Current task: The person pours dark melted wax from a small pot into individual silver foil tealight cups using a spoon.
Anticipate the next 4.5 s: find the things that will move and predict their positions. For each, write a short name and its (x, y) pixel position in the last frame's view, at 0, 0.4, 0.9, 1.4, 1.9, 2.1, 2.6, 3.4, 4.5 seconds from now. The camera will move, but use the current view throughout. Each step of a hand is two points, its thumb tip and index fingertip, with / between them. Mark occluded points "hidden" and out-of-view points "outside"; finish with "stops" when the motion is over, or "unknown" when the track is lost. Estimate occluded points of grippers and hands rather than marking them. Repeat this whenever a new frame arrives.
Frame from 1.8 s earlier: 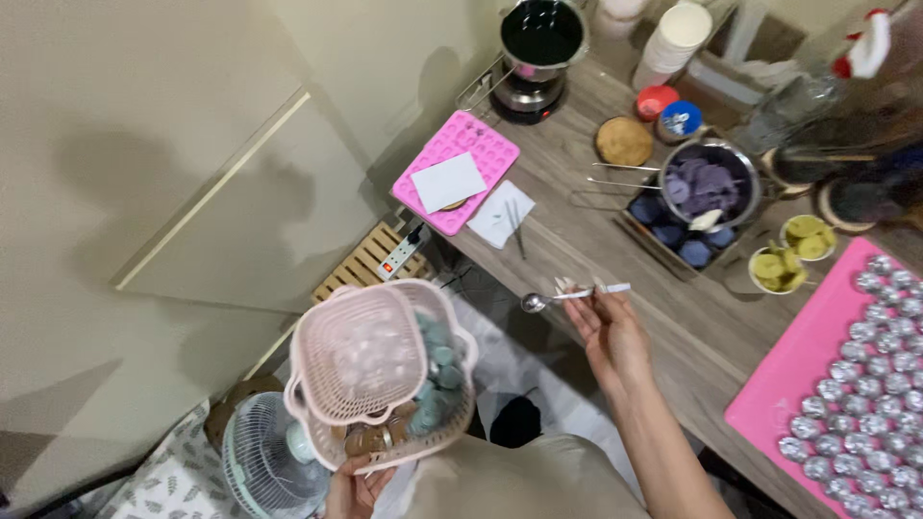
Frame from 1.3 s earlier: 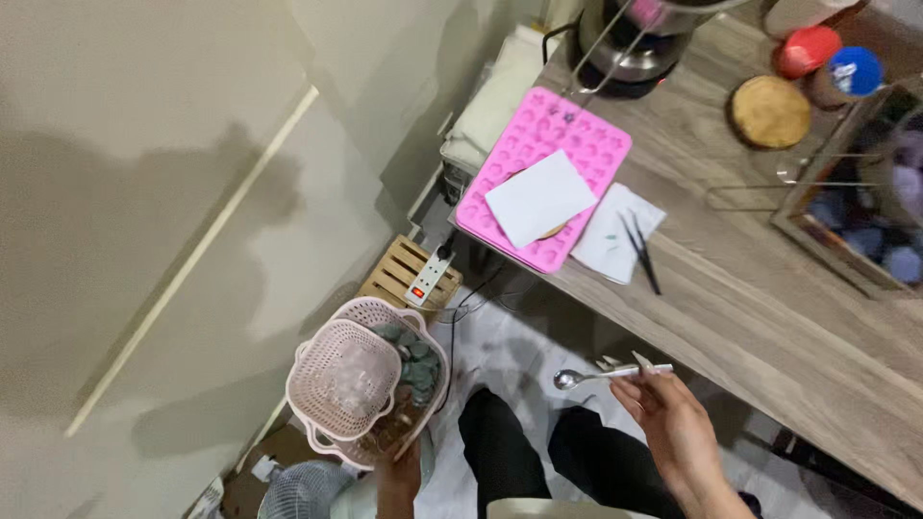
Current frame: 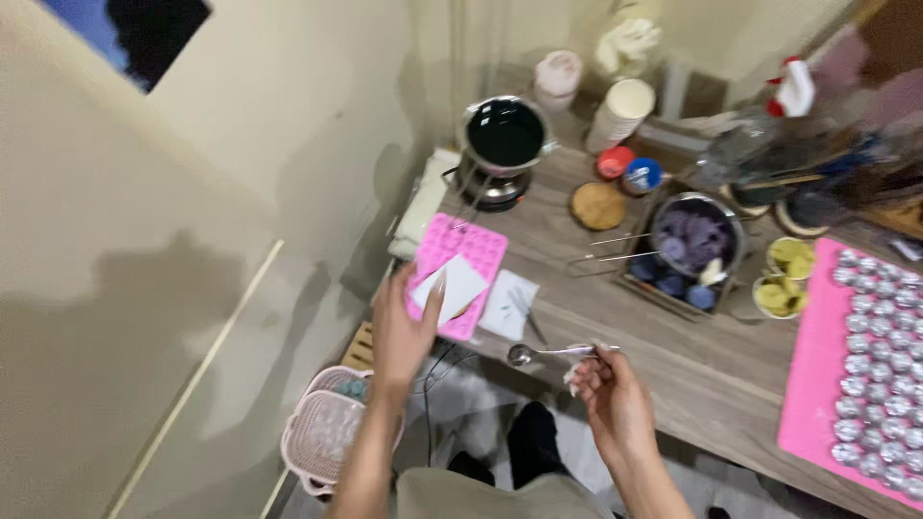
small metal spoon: (557, 352) (726, 370) (576, 305) (553, 306) (517, 282) (494, 274) (496, 285) hidden hidden
steel pot of dark melted wax: (505, 134) (505, 134) (499, 150) (488, 131) (440, 70) (411, 70) (367, 111) (595, 171) (610, 162)
steel pot of purple wax pieces: (694, 238) (694, 238) (694, 238) (665, 254) (598, 156) (535, 132) (495, 156) hidden hidden
black tweezers: (526, 313) (526, 313) (526, 313) (526, 313) (526, 313) (526, 313) (526, 313) (526, 313) (592, 275)
left hand: (437, 292)/(411, 267) (455, 219)/(418, 204) (452, 235)/(450, 245) (451, 225)/(447, 233) (403, 210)/(398, 223) (379, 223)/(376, 238) (343, 261)/(341, 274) (468, 277)/(462, 287) (462, 281)/(458, 290)
right hand: (607, 351)/(593, 356) (799, 369)/(778, 374) (585, 301)/(571, 300) (569, 291)/(567, 287) (519, 266)/(513, 263) (482, 246)/(477, 245) (468, 264)/(462, 257) (525, 367)/(538, 354) (561, 305)/(566, 296)

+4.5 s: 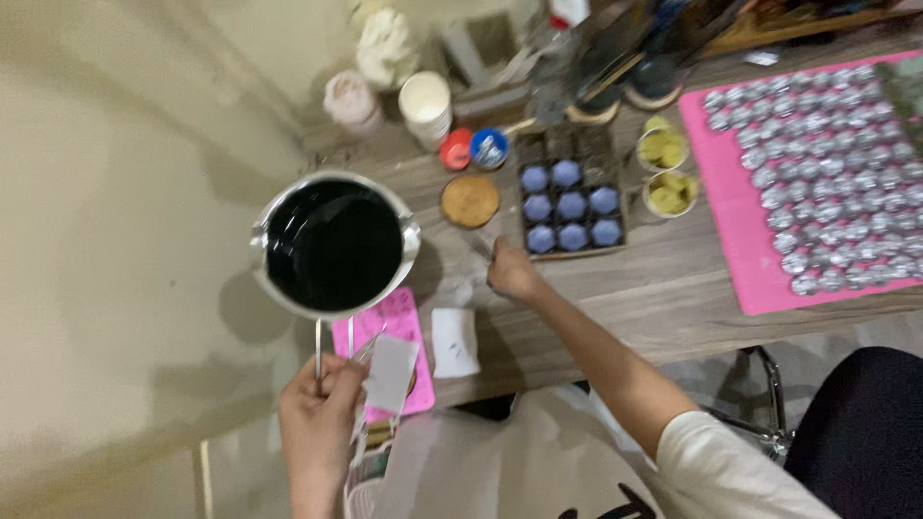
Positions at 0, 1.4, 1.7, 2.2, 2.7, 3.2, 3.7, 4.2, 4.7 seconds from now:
steel pot of dark melted wax: (335, 245) (302, 260) (297, 264) (300, 265) (322, 263) (361, 242) (399, 243) (469, 237) (544, 217)
black tweezers: (486, 248) (478, 187) (475, 195) (476, 221) (560, 293) (491, 324) (569, 293) (632, 283) (663, 272)
stained white paper tissue: (456, 342) (454, 200) (455, 201) (456, 235) (529, 309) (533, 305) (617, 280) (663, 259) (658, 260)
round wooden coaster: (470, 200) hidden hidden (466, 233) (527, 301) (525, 299) (599, 278) (639, 260) (635, 257)
left hand: (355, 366)/(357, 379) (330, 379)/(329, 393) (325, 388)/(323, 400) (326, 387)/(324, 401) (337, 390)/(338, 399) (362, 373)/(357, 386) (399, 371)/(391, 384) (480, 369)/(481, 380) (564, 349)/(564, 362)
right hand: (493, 265)/(493, 252) (486, 211)/(494, 173) (485, 218)/(497, 172) (483, 244)/(487, 202) (564, 316)/(575, 290) (512, 350)/(498, 312) (584, 314)/(574, 284) (650, 300)/(621, 272) (679, 295)/(674, 277)

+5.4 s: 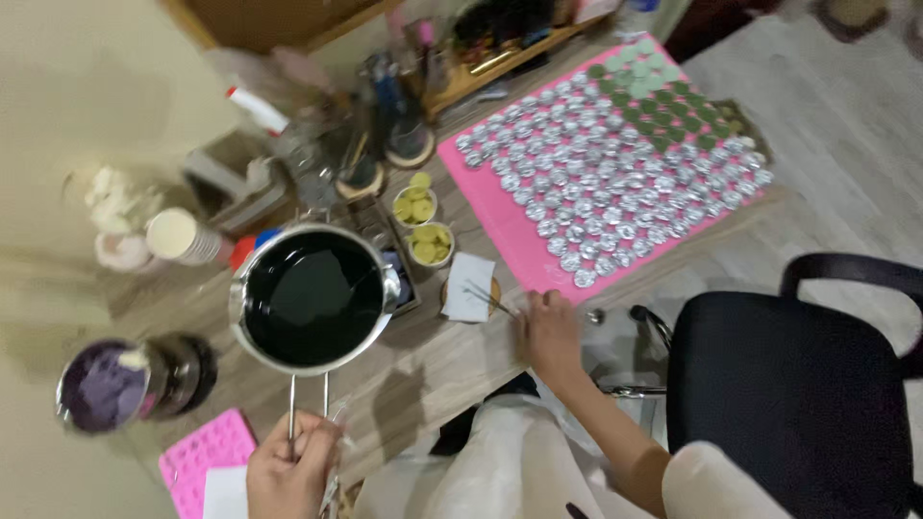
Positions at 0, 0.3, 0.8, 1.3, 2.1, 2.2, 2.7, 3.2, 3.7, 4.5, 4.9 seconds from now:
small metal spoon: (577, 311) (781, 369) outside (908, 252) (802, 282) (798, 283) (829, 251) (921, 246) outside outside (856, 38)
steel pot of dark melted wax: (313, 300) (347, 266) (485, 216) (557, 164) (470, 199) (461, 210) (451, 202) (488, 182) (535, 194) (467, 205) (501, 186)
black office chair: (790, 404) (790, 404) (824, 388) (799, 356) (777, 380) (775, 381) (754, 361) (792, 319) (823, 284) (873, 197) outside
left hand: (332, 428)/(334, 437) (350, 400)/(351, 405) (517, 348)/(511, 363) (595, 281)/(595, 296) (501, 322)/(498, 338) (494, 321)/(491, 336) (490, 315)/(487, 327) (523, 291)/(526, 303) (575, 298)/(577, 310) (514, 291)/(510, 295) (540, 286)/(537, 282)
right hand: (519, 315)/(531, 294) (697, 336)/(727, 327) (894, 274)/(889, 232) (857, 283)/(867, 273) (778, 327)/(788, 306) (771, 322)/(776, 301) (785, 288)/(791, 275) (854, 287)/(864, 278) (851, 297)/(861, 259) outside outside/(872, 25)

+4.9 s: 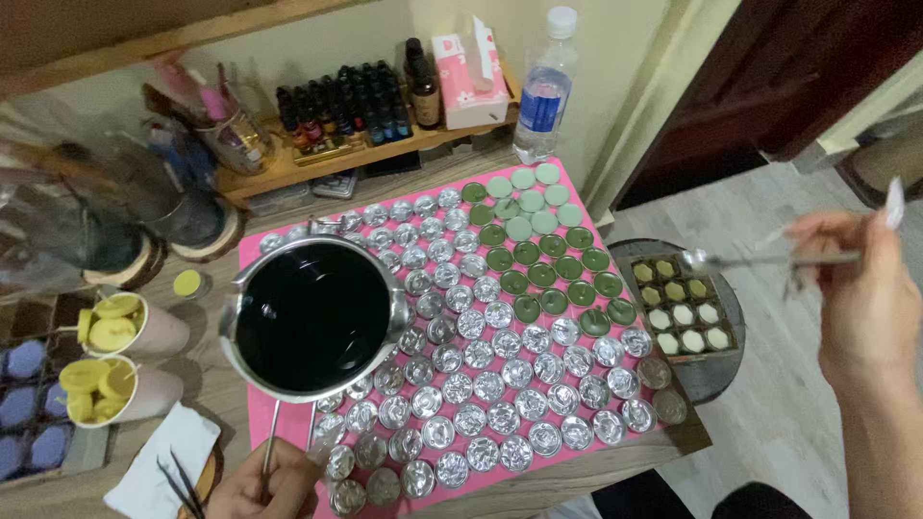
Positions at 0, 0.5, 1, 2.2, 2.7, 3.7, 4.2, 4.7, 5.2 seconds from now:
small metal spoon: (772, 261) (641, 265) (420, 232) (558, 273) (657, 314) (673, 333) (685, 324) (664, 337) (648, 310)
steel pot of dark melted wax: (313, 319) (343, 302) (349, 272) (483, 287) (572, 316) (602, 315) (600, 315) (595, 310) (590, 312)
left hand: (310, 475)/(310, 467) (348, 437)/(344, 450) (361, 390)/(352, 408) (467, 411)/(462, 425) (548, 439)/(539, 452) (583, 432)/(567, 453) (586, 424)/(570, 450) (586, 428)/(575, 448) (582, 435)/(573, 453)
right hand: (883, 227)/(797, 247) (693, 245)/(658, 262) (456, 210)/(442, 222) (598, 262)/(581, 262) (706, 313)/(681, 312) (739, 334)/(712, 333) (725, 332)/(701, 321) (688, 325)/(662, 328) (701, 309)/(674, 305)

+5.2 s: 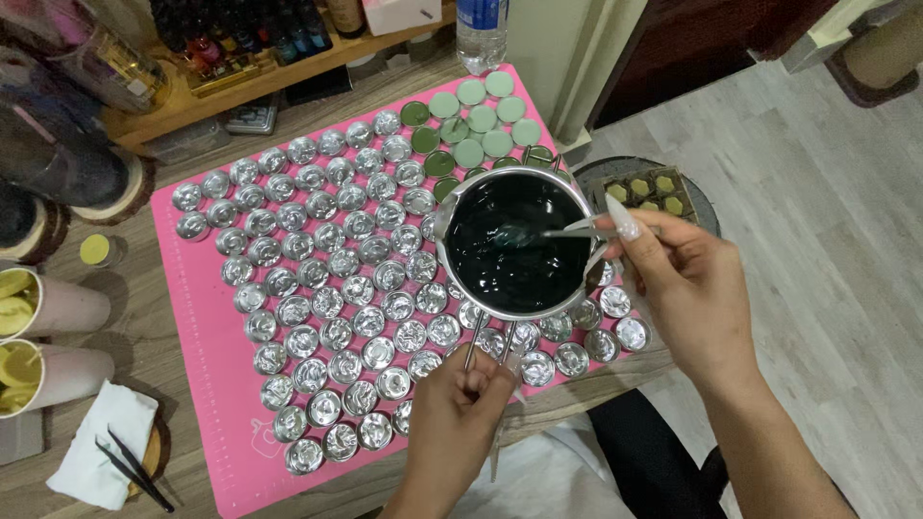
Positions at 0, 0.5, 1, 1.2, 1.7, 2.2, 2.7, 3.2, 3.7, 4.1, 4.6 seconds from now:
small metal spoon: (570, 232) (565, 254) (544, 231) (576, 208) (541, 251) (577, 217) (573, 256) (555, 247) (595, 238) (579, 266) (615, 260)
left hand: (509, 373)/(500, 392) (500, 367)/(494, 386) (494, 367)/(488, 388) (496, 368)/(490, 389) (497, 369)/(491, 390) (498, 369)/(494, 388) (502, 370)/(492, 391) (512, 370)/(494, 394) (507, 371)/(494, 392) (507, 364)/(492, 392) (513, 353)/(504, 381)
right hand: (624, 226)/(599, 224) (590, 246)/(568, 249) (590, 218)/(560, 226) (607, 206)/(584, 191) (565, 235)/(540, 254) (639, 201)/(609, 211) (596, 247)/(569, 245) (620, 234)/(592, 237) (628, 238)/(607, 228) (619, 261)/(590, 262) (672, 248)/(643, 252)

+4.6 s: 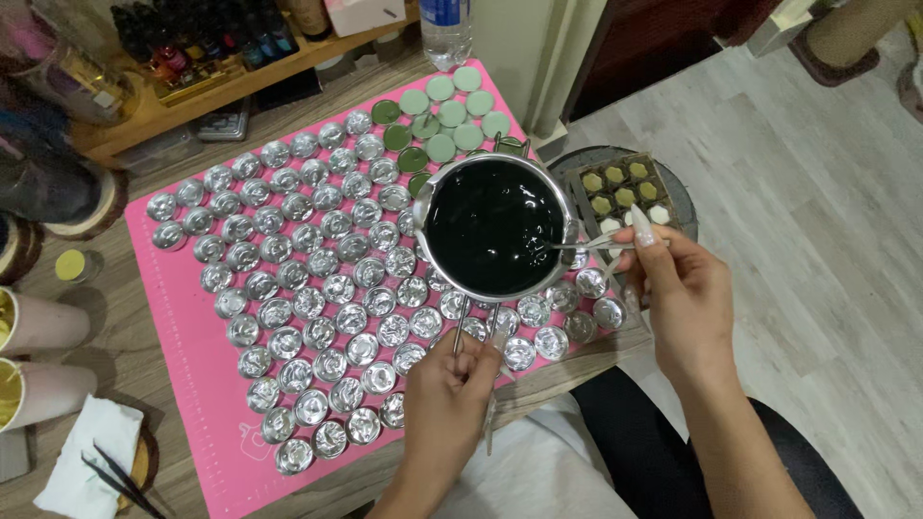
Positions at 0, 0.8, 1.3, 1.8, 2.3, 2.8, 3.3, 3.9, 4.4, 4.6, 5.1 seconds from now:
small metal spoon: (588, 247) (592, 236) (637, 247) (633, 254) (638, 251) (580, 236) (571, 244) (594, 234) (576, 237) (577, 233) (584, 231)
steel pot of dark melted wax: (495, 226) (486, 223) (475, 216) (475, 216) (475, 218) (490, 225) (498, 230) (492, 227) (500, 231) (495, 230) (488, 228)
left hand: (495, 345)/(488, 373) (491, 336)/(481, 366) (482, 332)/(475, 359) (479, 334)/(472, 359) (478, 336)/(471, 361) (489, 341)/(485, 366) (499, 341)/(484, 375) (495, 337)/(483, 371) (499, 343)/(486, 376) (496, 340)/(483, 374) (491, 341)/(483, 371)
right hand: (642, 231)/(615, 237) (669, 226)/(636, 228) (718, 242)/(681, 247) (693, 251)/(663, 252) (696, 253)/(668, 251) (635, 230)/(607, 230) (634, 232)/(605, 238) (671, 221)/(639, 227) (645, 220)/(616, 227) (651, 216)/(618, 226) (659, 213)/(629, 220)

